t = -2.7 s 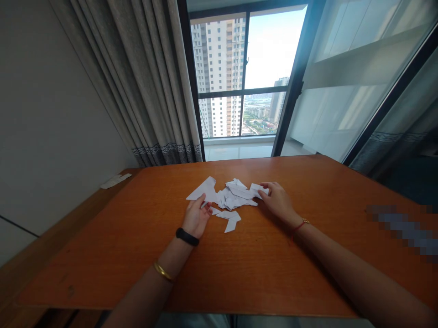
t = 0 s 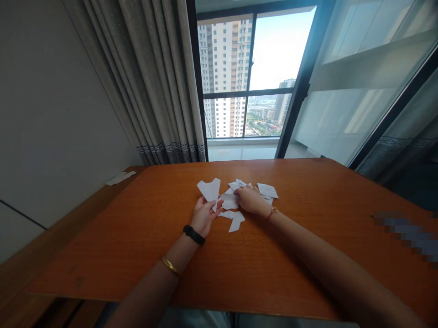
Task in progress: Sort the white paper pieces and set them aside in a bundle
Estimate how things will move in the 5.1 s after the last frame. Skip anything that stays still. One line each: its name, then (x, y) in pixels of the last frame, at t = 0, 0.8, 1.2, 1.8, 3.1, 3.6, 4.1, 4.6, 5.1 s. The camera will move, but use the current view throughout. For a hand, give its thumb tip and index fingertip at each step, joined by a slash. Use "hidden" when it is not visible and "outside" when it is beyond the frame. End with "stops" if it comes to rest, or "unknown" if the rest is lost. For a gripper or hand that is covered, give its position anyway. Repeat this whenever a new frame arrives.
folded paper airplanes: (210, 190) (226, 191) (211, 189) (208, 188) (230, 194) (234, 196) (231, 198) (229, 202) (230, 203)
left hand: (216, 202)/(213, 195) (229, 203)/(229, 198) (214, 200)/(211, 198) (212, 197)/(209, 197) (224, 196)/(228, 203) (231, 202)/(233, 204) (217, 204)/(219, 201) (217, 208)/(219, 205) (219, 208)/(220, 209)
right hand: (239, 201)/(235, 197) (231, 196)/(234, 194) (243, 202)/(247, 198) (235, 192)/(231, 193) (237, 187)/(237, 185) (231, 199)/(234, 188) (235, 200)/(238, 199) (234, 206)/(235, 203) (234, 206)/(233, 202)

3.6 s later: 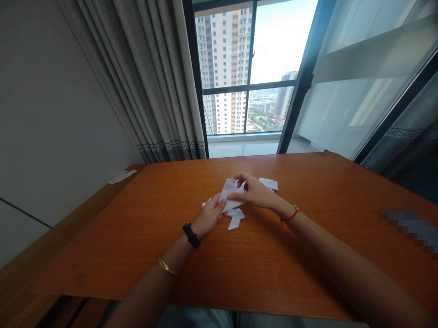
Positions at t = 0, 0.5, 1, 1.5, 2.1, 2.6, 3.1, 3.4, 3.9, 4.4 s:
folded paper airplanes: (231, 193) (228, 195) (227, 200) (228, 200) (213, 179) (227, 181) (233, 187) (230, 189) (279, 164) (281, 168)
left hand: (229, 199)/(232, 201) (216, 201)/(218, 198) (216, 206)/(218, 202) (218, 205)/(219, 206) (213, 194)/(212, 197) (224, 197)/(219, 200) (225, 198)/(222, 193) (222, 197)/(221, 192) (225, 202)/(215, 183) (222, 199)/(214, 183)
right hand: (230, 196)/(232, 185) (234, 197)/(237, 196) (233, 203)/(234, 200) (233, 203)/(233, 198) (241, 192)/(249, 183) (233, 183)/(233, 181) (235, 186)/(241, 190) (234, 187)/(236, 189) (282, 165)/(283, 167) (286, 167)/(297, 167)

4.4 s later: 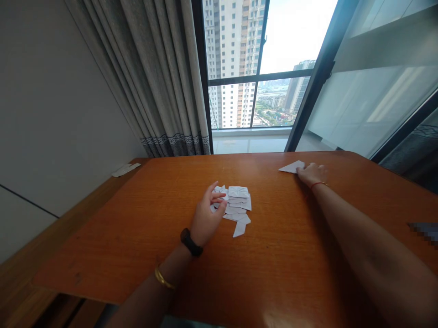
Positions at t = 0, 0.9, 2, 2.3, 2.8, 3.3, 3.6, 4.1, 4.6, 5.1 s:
folded paper squares: (238, 192) (238, 191) (233, 204) (231, 201) (213, 196) (222, 202) (236, 216) (229, 205) (199, 190) (197, 188)
folded paper boat: hidden hidden hidden hidden hidden hidden hidden hidden (227, 203) (244, 201)
left hand: (226, 202)/(218, 183) (222, 203)/(218, 193) (232, 208)/(233, 196) (227, 197)/(232, 192) (211, 193)/(216, 188) (219, 199)/(226, 194) (228, 202)/(238, 201) (224, 197)/(229, 194) (194, 189)/(199, 187) (191, 188)/(196, 185)
right hand: (298, 167)/(309, 167) (244, 192)/(241, 193) (240, 202)/(245, 211) (237, 202)/(241, 213) (257, 206)/(250, 203) (258, 190)/(256, 191) (239, 203)/(238, 202) (239, 200)/(238, 194) (236, 213)/(235, 210) (263, 196)/(258, 193)

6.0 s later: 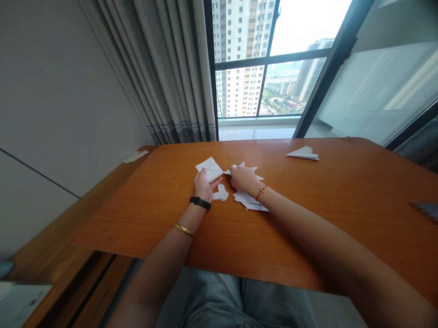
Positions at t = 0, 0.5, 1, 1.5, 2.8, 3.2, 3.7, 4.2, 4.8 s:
folded paper squares: (210, 169) (243, 178) (250, 178) (251, 180) (219, 168) (218, 168) (222, 171) (217, 171) (212, 167)
left hand: (205, 168)/(208, 167) (237, 172)/(249, 171) (245, 175)/(250, 173) (244, 175)/(251, 174) (214, 168)/(218, 166) (215, 167)/(217, 164) (220, 170)/(219, 166) (215, 168)/(216, 165) (210, 165)/(210, 163)
right hand: (233, 177)/(233, 174) (254, 190)/(243, 181) (255, 183)/(251, 178) (256, 184)/(253, 187) (264, 174)/(262, 171) (267, 173)/(267, 173) (258, 184)/(259, 183) (264, 178)/(263, 180) (272, 171)/(268, 171)

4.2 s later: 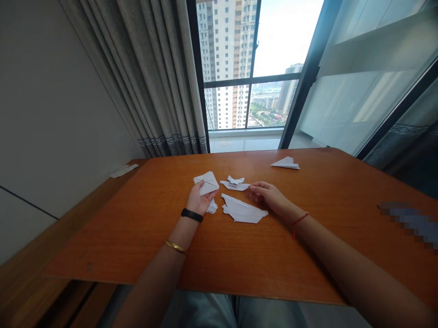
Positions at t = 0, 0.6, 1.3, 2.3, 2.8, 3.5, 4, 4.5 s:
folded paper squares: (207, 183) (200, 180) (238, 187) (246, 188) (247, 182) (294, 172) (293, 176) (293, 177)
left hand: (205, 181)/(206, 178) (200, 178)/(200, 176) (236, 192)/(235, 184) (240, 189)/(242, 186) (239, 185)/(241, 188) (219, 185)/(218, 180) (213, 189)/(215, 188) (211, 197)/(206, 200)
right hand: (250, 189)/(250, 190) (256, 182)/(254, 182) (246, 186)/(247, 189) (252, 190)/(246, 180) (254, 185)/(254, 185) (298, 171)/(300, 175) (299, 176)/(304, 179) (289, 180)/(290, 175)

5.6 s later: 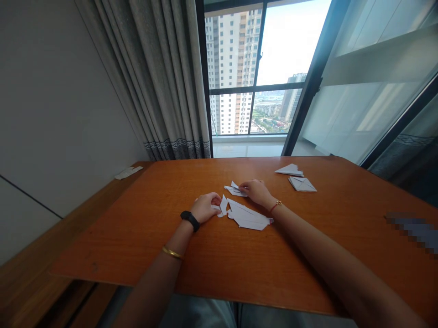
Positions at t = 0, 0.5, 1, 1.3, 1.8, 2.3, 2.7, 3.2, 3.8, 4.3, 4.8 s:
paper ninja star: (222, 207) (224, 203) (246, 194) (243, 195) (239, 196) (242, 196) (243, 198) (243, 195) (223, 186) stops
paper ninja star: (236, 187) (246, 181) (242, 187) (235, 192) (232, 196) (236, 196) (236, 198) (236, 195) (216, 186) stops
folded paper boat: (248, 215) (248, 215) (248, 215) (248, 215) (248, 215) (248, 215) (248, 215) (248, 215) (246, 211) (242, 192) (242, 192)
left hand: (220, 212)/(221, 202) (223, 211)/(218, 200) (228, 197)/(220, 183) (231, 199)/(224, 182) (234, 202)/(226, 182) (233, 195)/(232, 201) (238, 202)/(236, 202) (240, 203)/(237, 203) (220, 188)/(218, 190) stops
right hand: (241, 187)/(240, 189) (250, 187)/(252, 189) (242, 197)/(244, 195) (234, 205)/(237, 204) (235, 208)/(235, 206) (237, 199)/(238, 199) (238, 198)/(241, 200) (239, 198)/(242, 201) (245, 228)/(247, 208) (246, 197)/(246, 194) (246, 197)/(247, 192)

